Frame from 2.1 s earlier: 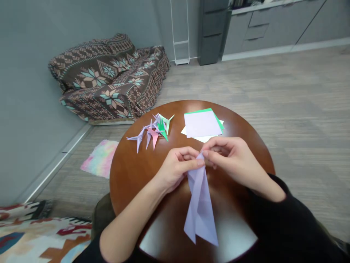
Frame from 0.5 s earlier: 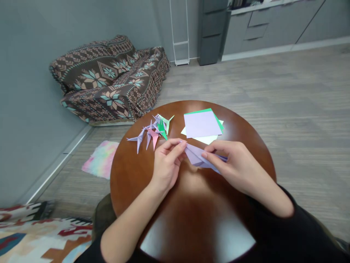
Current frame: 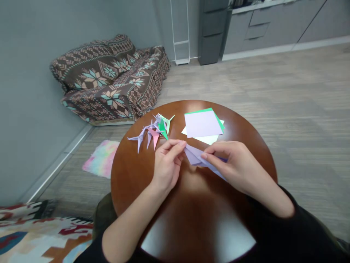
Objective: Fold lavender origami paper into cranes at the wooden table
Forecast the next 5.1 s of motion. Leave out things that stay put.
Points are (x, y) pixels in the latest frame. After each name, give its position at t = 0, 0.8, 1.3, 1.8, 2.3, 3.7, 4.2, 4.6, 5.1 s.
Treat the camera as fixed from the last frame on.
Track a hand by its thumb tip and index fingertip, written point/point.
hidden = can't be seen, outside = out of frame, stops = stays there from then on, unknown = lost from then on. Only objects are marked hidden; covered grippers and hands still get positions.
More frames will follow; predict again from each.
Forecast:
lavender origami paper: (200, 159) (203, 162) (203, 162) (203, 162) (203, 163) (202, 162) (203, 163) (204, 167) (207, 173)
left hand: (187, 143)/(183, 145) (194, 147)/(192, 150) (197, 150)/(197, 151) (198, 152)/(198, 150) (198, 153)/(197, 151) (198, 153)/(197, 151) (199, 155)/(200, 153) (203, 163)/(202, 157) (201, 164)/(200, 161)
right hand: (203, 155)/(203, 165) (203, 155)/(203, 164) (202, 155)/(201, 162) (201, 155)/(200, 161) (201, 155)/(203, 163) (201, 155)/(203, 162) (203, 156)/(204, 161) (203, 161)/(205, 164) (202, 167)/(208, 174)

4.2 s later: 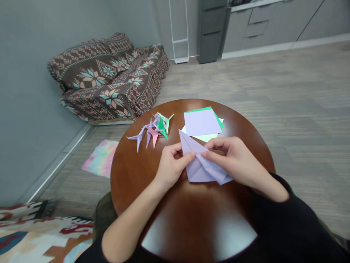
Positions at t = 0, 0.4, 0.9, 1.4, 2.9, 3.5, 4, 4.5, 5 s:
lavender origami paper: (202, 161) (203, 165) (206, 171) (211, 179) (207, 176) (208, 179) (210, 173) stops
left hand: (198, 153)/(199, 151) (202, 161)/(201, 155) (201, 162)/(199, 159) (185, 149)/(182, 151) (198, 171)/(196, 167) (188, 158)/(185, 158) (188, 151)/(191, 154) (204, 162)/(197, 163) (205, 168)/(203, 164)
right hand: (202, 154)/(203, 159) (202, 159)/(205, 162) (201, 165)/(207, 172) (206, 172)/(214, 177) (203, 169)/(210, 173) (204, 172)/(211, 175) (206, 169)/(212, 172) (203, 169)/(208, 172) (203, 166)/(207, 170)

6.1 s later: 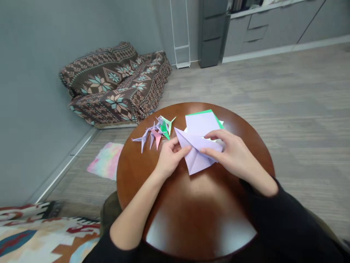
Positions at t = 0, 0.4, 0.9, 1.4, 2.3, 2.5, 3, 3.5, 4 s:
lavender origami paper: (197, 151) (193, 155) (200, 159) (202, 155) (199, 149) (201, 152) (197, 143) (190, 152) (192, 179)
left hand: (194, 149)/(194, 141) (190, 149)/(186, 131) (189, 149)/(191, 146) (191, 152)/(190, 131) (186, 143)/(190, 137) (193, 147)/(195, 144) (189, 143)/(190, 140) (187, 139)/(189, 133) (203, 166)/(206, 170)
right hand: (201, 150)/(204, 144) (202, 150)/(208, 137) (208, 140)/(215, 126) (202, 143)/(206, 134) (205, 137)/(204, 137) (207, 134)/(206, 135) (206, 138)/(212, 138) (193, 151)/(195, 153) (210, 164)/(200, 155)

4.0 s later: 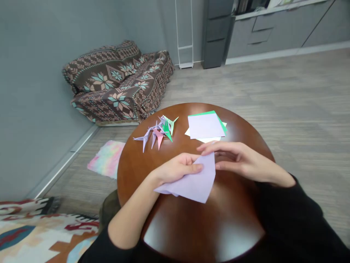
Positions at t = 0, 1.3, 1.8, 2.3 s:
lavender origami paper: (195, 181) (172, 142) (192, 131) (195, 138)
left hand: (206, 168)/(208, 172) (187, 146)/(189, 138) (197, 153)/(174, 118) (193, 151)/(185, 143)
right hand: (214, 166)/(203, 156) (193, 156)/(189, 153) (210, 142)/(210, 139) (211, 145)/(210, 142)

